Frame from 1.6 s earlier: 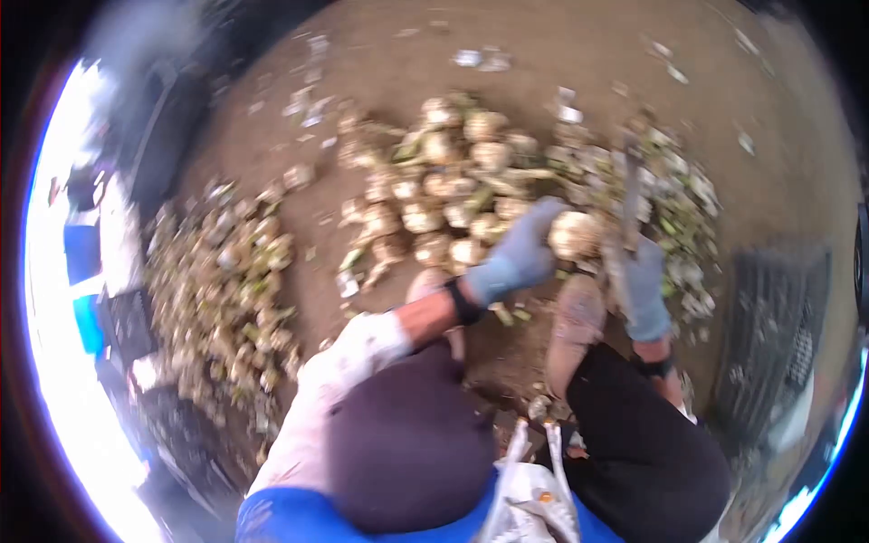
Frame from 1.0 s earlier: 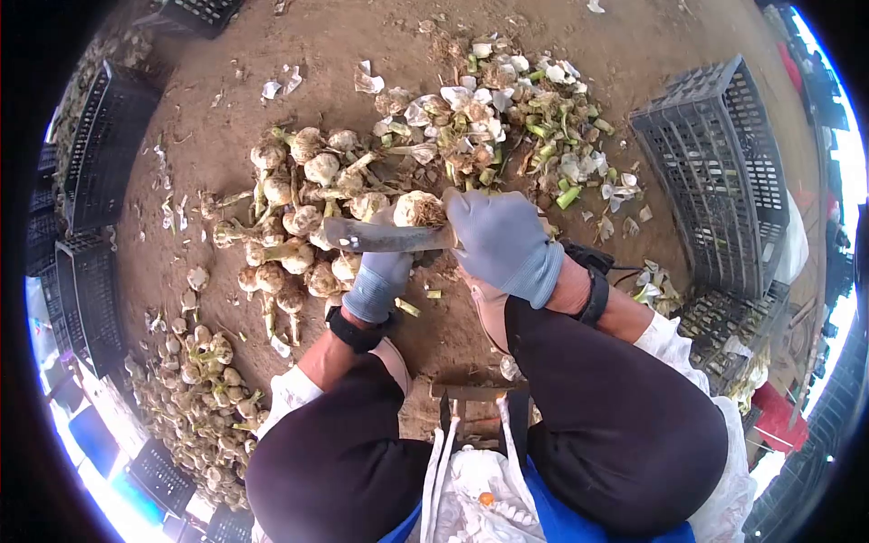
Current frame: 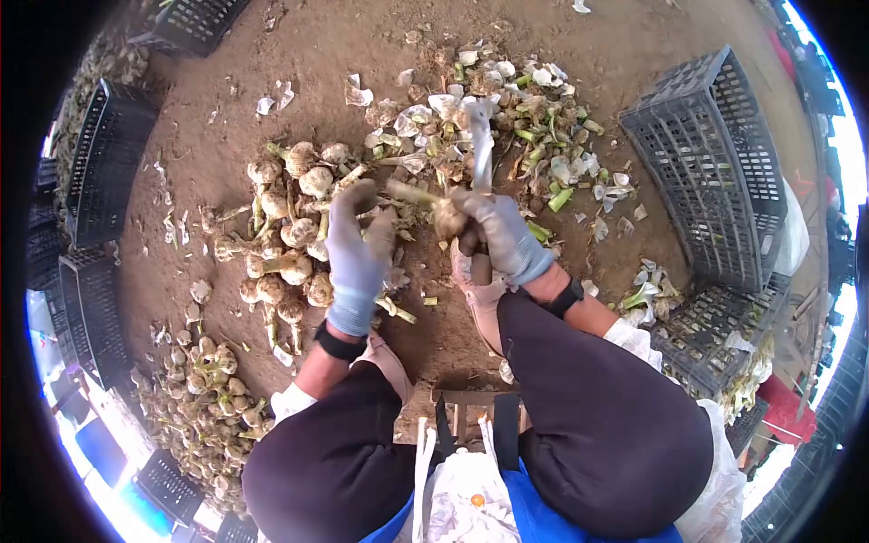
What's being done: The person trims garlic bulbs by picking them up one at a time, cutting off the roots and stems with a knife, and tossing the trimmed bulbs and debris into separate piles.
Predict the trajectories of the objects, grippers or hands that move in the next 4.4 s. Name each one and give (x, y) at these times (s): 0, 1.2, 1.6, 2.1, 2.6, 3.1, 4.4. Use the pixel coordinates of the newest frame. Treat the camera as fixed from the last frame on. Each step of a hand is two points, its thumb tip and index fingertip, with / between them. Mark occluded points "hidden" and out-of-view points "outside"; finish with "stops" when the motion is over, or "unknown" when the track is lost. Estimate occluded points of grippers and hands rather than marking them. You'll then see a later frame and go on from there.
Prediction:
curved knife: (482, 160) (333, 232) (371, 360) (405, 232) (391, 256) (434, 181) (370, 256)
garlic bulb: hidden (352, 219) (362, 225) (390, 223) (410, 236) (435, 237) hidden
left hand: (387, 209)/(374, 187) (182, 370)/(167, 370) (356, 223)/(375, 210) (393, 255)/(403, 229) (403, 266)/(427, 250) (406, 243)/(421, 217) (205, 351)/(218, 341)
right hand: (453, 204)/(438, 212) (373, 241)/(376, 217) (404, 294)/(380, 275) (451, 233)/(444, 213) (459, 247)/(444, 217) (436, 242)/(432, 237) (415, 266)/(416, 248)

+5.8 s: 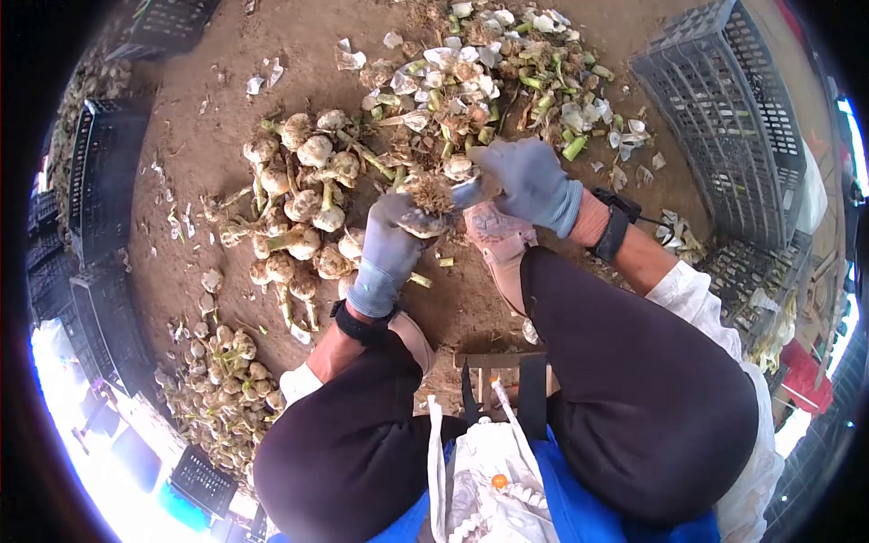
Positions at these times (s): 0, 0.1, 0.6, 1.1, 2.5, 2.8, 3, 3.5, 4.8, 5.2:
curved knife: (464, 194) (511, 132) (442, 110) (397, 225) (374, 148) (336, 155) (346, 162) (389, 197) (432, 207) (423, 164)
garlic bulb: (426, 208) (432, 238) (415, 192) (414, 194) hidden hidden hidden hidden hidden hidden
garlic bulb: (333, 122) (333, 122) (333, 122) (333, 122) (333, 122) (333, 122) (347, 115) (397, 176) (462, 177) (397, 192)
left hand: (429, 220)/(435, 199) (451, 233)/(443, 193) (428, 190)/(431, 174) (411, 222)/(422, 200) (179, 373)/(165, 369) (270, 267)/(291, 253) (322, 204)/(350, 196) (399, 209)/(395, 176) (418, 171)/(425, 161) (417, 173)/(428, 177)
right hand: (491, 173)/(493, 168) (540, 149)/(543, 147) (442, 178)/(439, 159) (459, 211)/(453, 186) (414, 166)/(413, 141) (383, 160)/(383, 143) (395, 163)/(396, 150) (455, 195)/(454, 176) (456, 190)/(459, 165) (458, 187)/(459, 165)

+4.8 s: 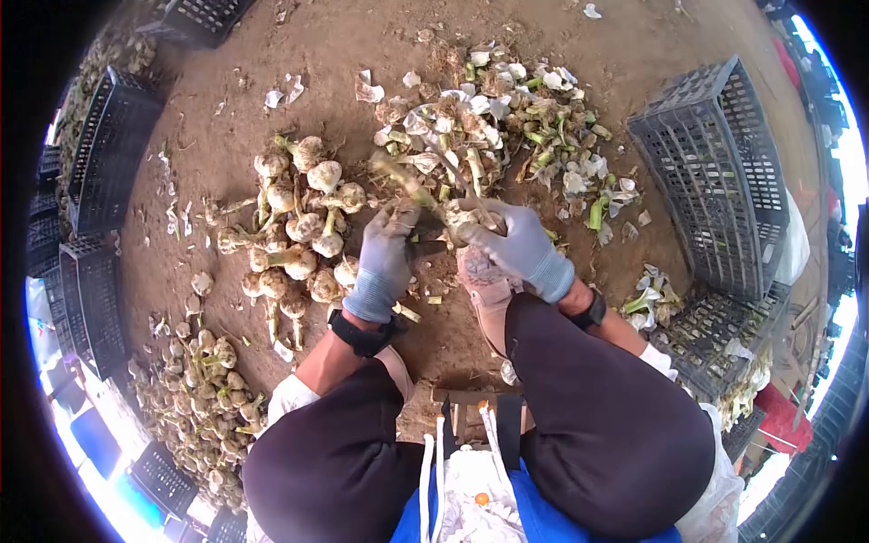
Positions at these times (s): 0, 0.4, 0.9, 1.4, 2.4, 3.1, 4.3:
curved knife: (432, 247) (429, 206) (363, 199) (310, 195) (393, 247) (399, 264) (429, 183)
garlic bulb: (464, 223) (404, 229) (378, 230) hidden hidden hidden hidden
left hand: (424, 212)/(430, 203) (423, 213)/(432, 218) (375, 234)/(381, 208) (235, 307)/(253, 296) (416, 244)/(430, 246) (422, 251)/(428, 245) (401, 207)/(411, 202)
right hand: (457, 234)/(461, 210) (459, 231)/(462, 210) (530, 242)/(530, 231) (347, 221)/(348, 200) (462, 243)/(461, 223) (467, 245)/(466, 236) (441, 231)/(441, 221)

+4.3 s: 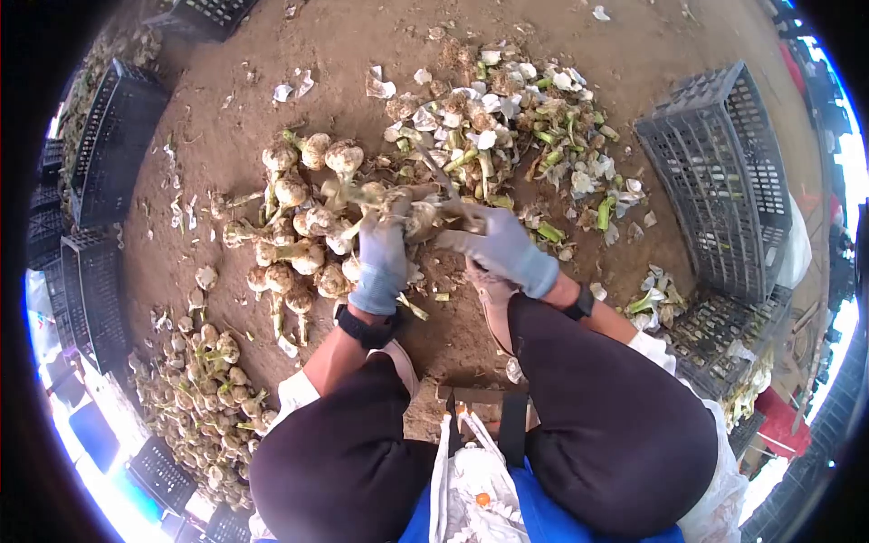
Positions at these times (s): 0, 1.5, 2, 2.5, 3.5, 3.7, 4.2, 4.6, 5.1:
curved knife: (441, 179) (400, 252) (410, 241) (476, 160) (384, 211) (376, 242) (421, 225) (405, 243) (458, 175)
garlic bulb: hidden (380, 213) (427, 222) (451, 223) hidden hidden hidden hidden hidden
garlic bulb: (392, 257) (392, 257) (392, 257) (392, 257) (392, 257) (397, 245) (389, 211) (423, 221) (439, 240)
left hand: (413, 202)/(423, 198) (401, 239)/(408, 225) (425, 238)/(439, 234) (420, 218)/(418, 199) (178, 350)/(165, 344) (241, 306)/(248, 285) (395, 231)/(390, 199) (423, 240)/(418, 209) (426, 240)/(431, 219)
right hand: (454, 227)/(453, 217) (430, 258)/(427, 240) (466, 226)/(465, 217) (454, 219)/(450, 220) (432, 228)/(418, 203) (419, 245)/(405, 229) (461, 237)/(459, 214) (463, 239)/(464, 226) (470, 225)/(472, 220)

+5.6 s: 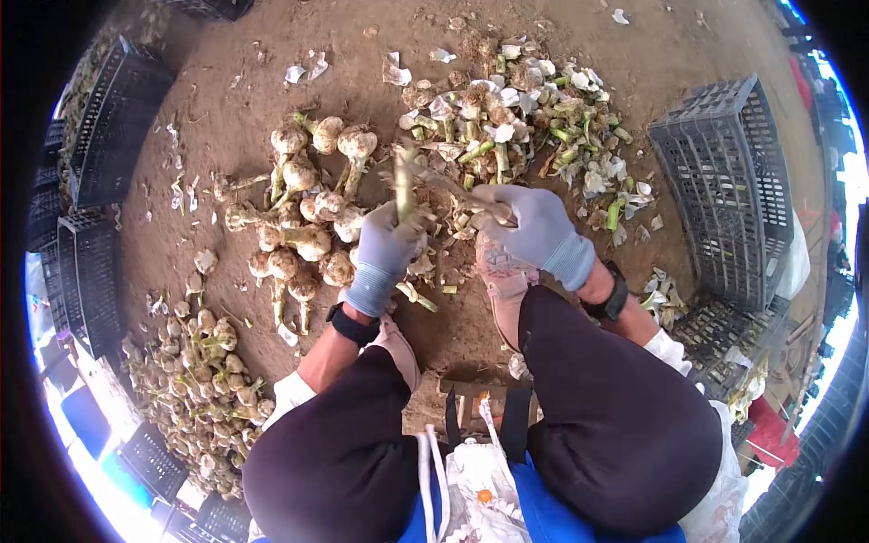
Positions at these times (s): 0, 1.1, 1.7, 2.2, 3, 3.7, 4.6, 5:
curved knife: (451, 191) (424, 232) (468, 215) (487, 151) (402, 216) (437, 148) (469, 218) (481, 156)
garlic bulb: hidden (399, 197) (451, 234) (451, 212) (175, 314) hidden hidden hidden
garlic bulb: (393, 271) (393, 271) (393, 271) (393, 271) (393, 271) (424, 203) (443, 234) (456, 224)
left hand: (420, 205)/(430, 209) (409, 220)/(417, 203) (461, 242)/(463, 227) (411, 200)/(404, 176) (183, 311)/(183, 312) (429, 232)/(440, 210) (431, 232)/(438, 222) (442, 210)/(439, 186)
right hand: (471, 221)/(476, 197) (461, 247)/(463, 231) (507, 209)/(507, 201) (461, 207)/(449, 217) (447, 248)/(448, 234) (432, 220)/(430, 190) (501, 221)/(496, 201) (474, 219)/(466, 221)

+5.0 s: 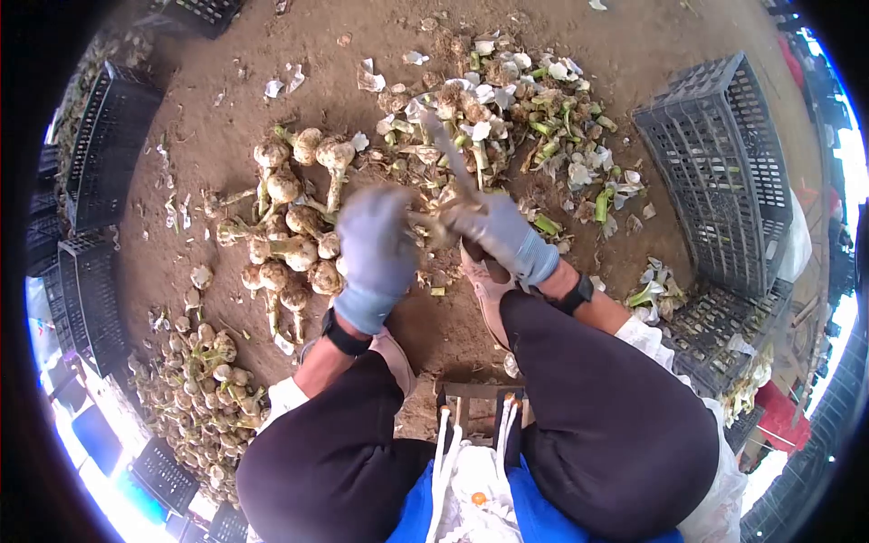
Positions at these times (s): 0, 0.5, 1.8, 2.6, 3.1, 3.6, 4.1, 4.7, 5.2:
curved knife: (451, 156) (392, 208) (374, 227) (393, 240) (397, 248) (505, 172) (475, 136) hidden hidden
garlic bulb: (432, 227) (393, 240) hidden hidden hidden hidden hidden hidden hidden
large garlic bulb: (335, 152) (335, 152) (390, 207) (412, 210) (426, 223) (414, 247) (436, 207) (344, 238) hidden
left hand: (415, 214)/(409, 191) (409, 221)/(410, 220) (372, 241)/(380, 217) (426, 231)/(428, 203) (429, 246)/(432, 216) (420, 246)/(427, 218) (387, 190)/(380, 173) (349, 235)/(347, 213) (317, 246)/(337, 222)
right hand: (447, 221)/(442, 223) (442, 228)/(431, 207) (432, 229)/(429, 205) (462, 235)/(461, 222) (471, 230)/(472, 219) (536, 189)/(541, 183) (455, 183)/(441, 194) (529, 204)/(532, 194) (482, 211)/(487, 192)

